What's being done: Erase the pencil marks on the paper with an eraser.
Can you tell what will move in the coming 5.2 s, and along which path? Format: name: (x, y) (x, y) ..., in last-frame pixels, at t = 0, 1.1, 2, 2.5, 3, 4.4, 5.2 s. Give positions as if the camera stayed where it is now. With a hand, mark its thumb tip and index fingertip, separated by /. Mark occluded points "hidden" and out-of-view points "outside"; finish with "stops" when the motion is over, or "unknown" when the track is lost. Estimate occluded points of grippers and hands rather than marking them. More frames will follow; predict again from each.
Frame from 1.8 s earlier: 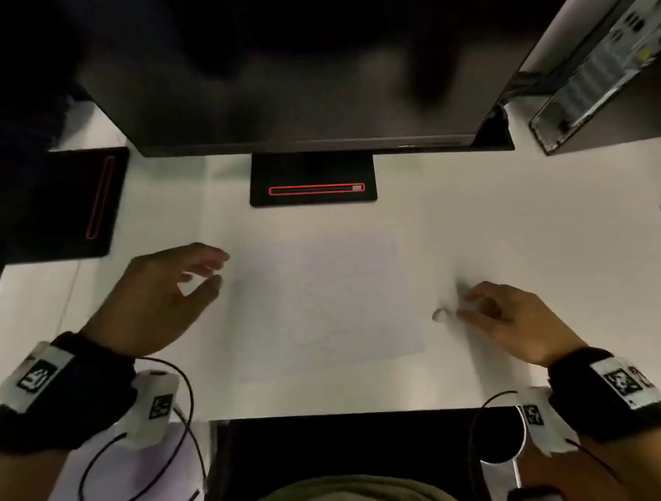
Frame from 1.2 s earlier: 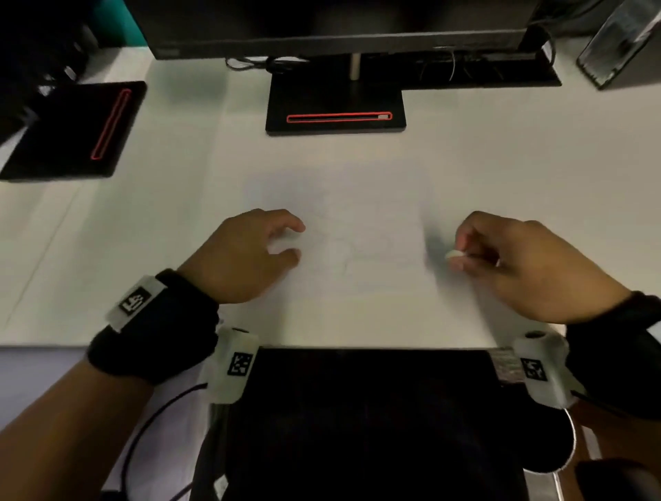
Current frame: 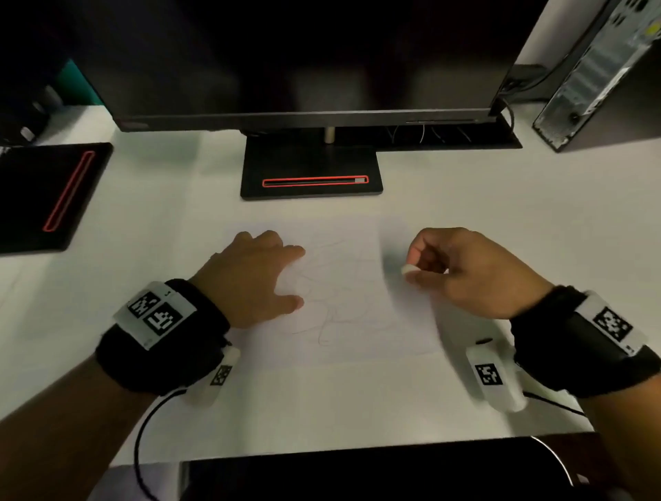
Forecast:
small white eraser: (409, 270) (400, 276) (404, 269) (404, 275) (404, 281) (406, 306) (404, 317)
left hand: (306, 295)/(303, 246) (351, 328)/(334, 268) (358, 339)/(354, 258) stops
right hand: (407, 273)/(414, 272) (396, 276)/(409, 279) (401, 273)/(413, 275) (402, 278)/(414, 282) (402, 284)/(416, 287) (404, 309)/(421, 312) (404, 319)/(422, 320)

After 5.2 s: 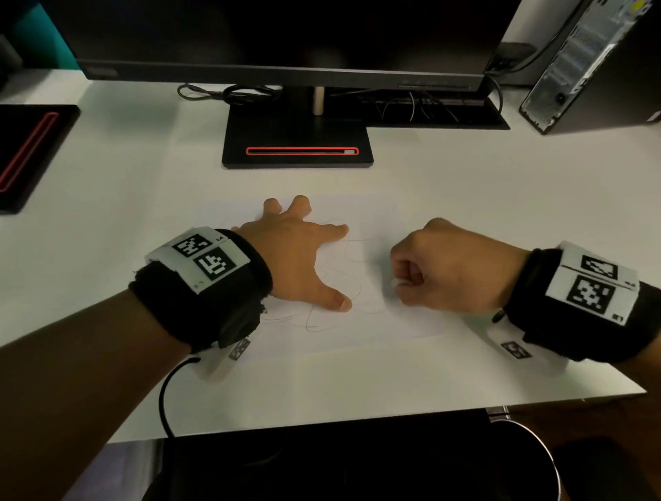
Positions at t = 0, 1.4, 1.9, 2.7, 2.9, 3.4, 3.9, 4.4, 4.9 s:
small white eraser: (398, 283) (404, 309) (409, 294) (412, 283) hidden hidden hidden hidden hidden
left hand: (352, 307)/(346, 229) (350, 309)/(345, 228) (351, 310)/(345, 230) (360, 332)/(355, 242) (362, 334)/(361, 240) (374, 327)/(366, 237) stops
right hand: (397, 286)/(416, 286) (400, 310)/(422, 308) (408, 298)/(428, 296) (403, 290)/(411, 289) (458, 221)/(461, 224) (390, 291)/(412, 305) (391, 285)/(414, 298) (396, 267)/(423, 283) (403, 257)/(430, 274)

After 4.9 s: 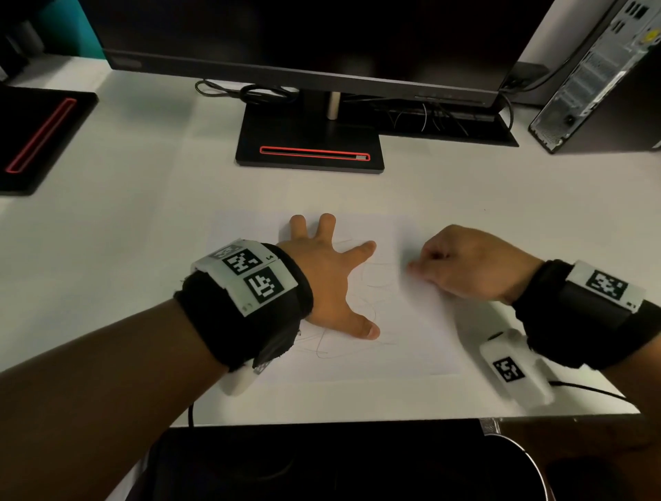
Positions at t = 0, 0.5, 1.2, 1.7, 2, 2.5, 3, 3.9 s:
right hand: (409, 264)/(435, 283) (402, 265)/(435, 284) (396, 272)/(429, 288) (405, 267)/(441, 283) (397, 271)/(431, 288) (397, 259)/(429, 277) (401, 260)/(430, 280) (386, 266)/(418, 284)

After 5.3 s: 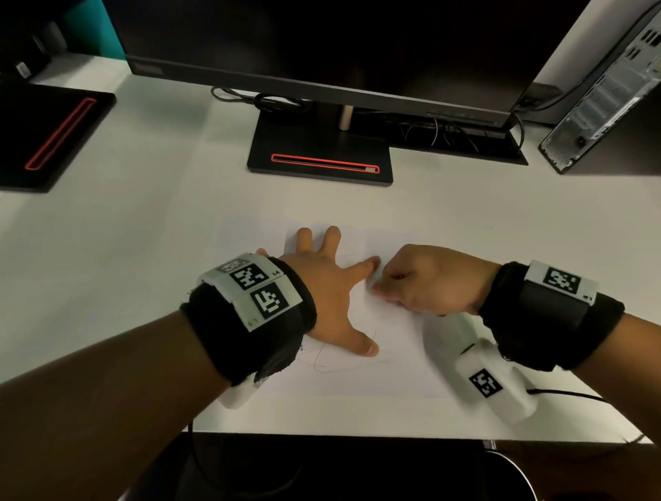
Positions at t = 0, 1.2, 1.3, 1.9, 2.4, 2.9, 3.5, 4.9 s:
small white eraser: hidden (418, 256) (394, 276) hidden hidden hidden hidden hidden
left hand: (379, 351)/(377, 257) (345, 384)/(357, 255) (346, 387)/(354, 255) (345, 386)/(355, 255) (360, 376)/(379, 260) stops
right hand: (378, 279)/(409, 297) (416, 253)/(410, 277) (393, 267)/(384, 292) (470, 226)/(468, 239) (415, 289)/(444, 310) (396, 309)/(428, 328) (397, 293)/(429, 313) (383, 282)/(414, 302)

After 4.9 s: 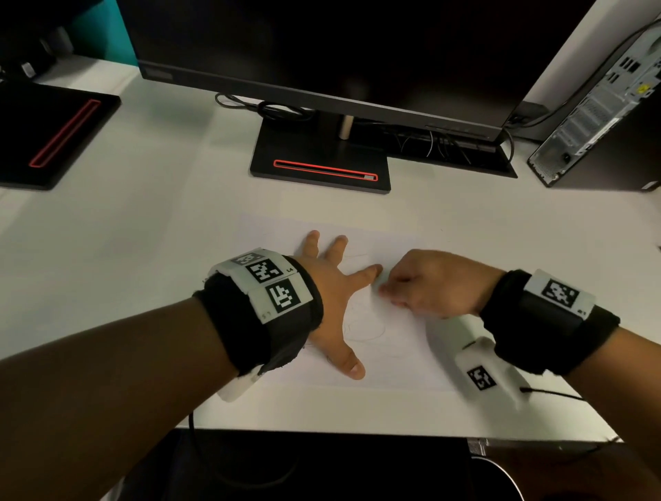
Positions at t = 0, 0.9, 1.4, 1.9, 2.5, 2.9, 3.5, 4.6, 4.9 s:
small white eraser: hidden hidden (439, 255) (525, 245) (402, 289) (388, 302) (386, 297) (384, 338) (381, 335)
left hand: (361, 374)/(376, 261) (358, 376)/(368, 256) (357, 377)/(367, 257) (357, 378)/(356, 254) (358, 378)/(368, 260) stops
right hand: (381, 285)/(412, 305) (390, 274)/(419, 294) (434, 261)/(462, 275) (518, 244)/(521, 256) (400, 293)/(396, 294) (390, 304)/(388, 304) (384, 301)/(385, 301) (383, 340)/(386, 345) (378, 337)/(384, 341)

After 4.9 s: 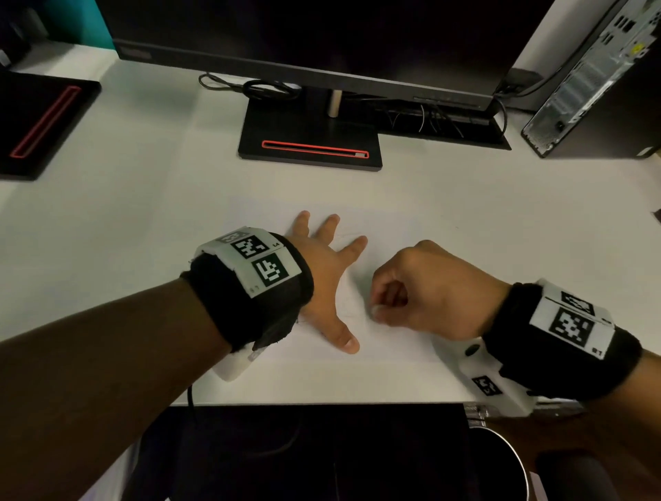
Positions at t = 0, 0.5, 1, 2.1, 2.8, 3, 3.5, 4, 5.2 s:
small white eraser: (376, 309) (375, 326) (393, 309) (403, 316) (412, 308) (418, 293) (480, 283) (543, 272) hidden
left hand: (355, 350)/(363, 237) (355, 350)/(363, 236) (355, 351)/(363, 237) (355, 350)/(361, 237) (356, 349)/(362, 236) (357, 348)/(361, 235) (337, 363)/(356, 238) (345, 377)/(362, 248) (360, 356)/(361, 234)
right hand: (373, 311)/(379, 315) (374, 327)/(380, 332) (390, 313)/(396, 317) (400, 319)/(408, 321) (409, 313)/(417, 315) (414, 297)/(423, 299) (504, 255)/(509, 249) (529, 257)/(534, 255) (394, 302)/(431, 319)

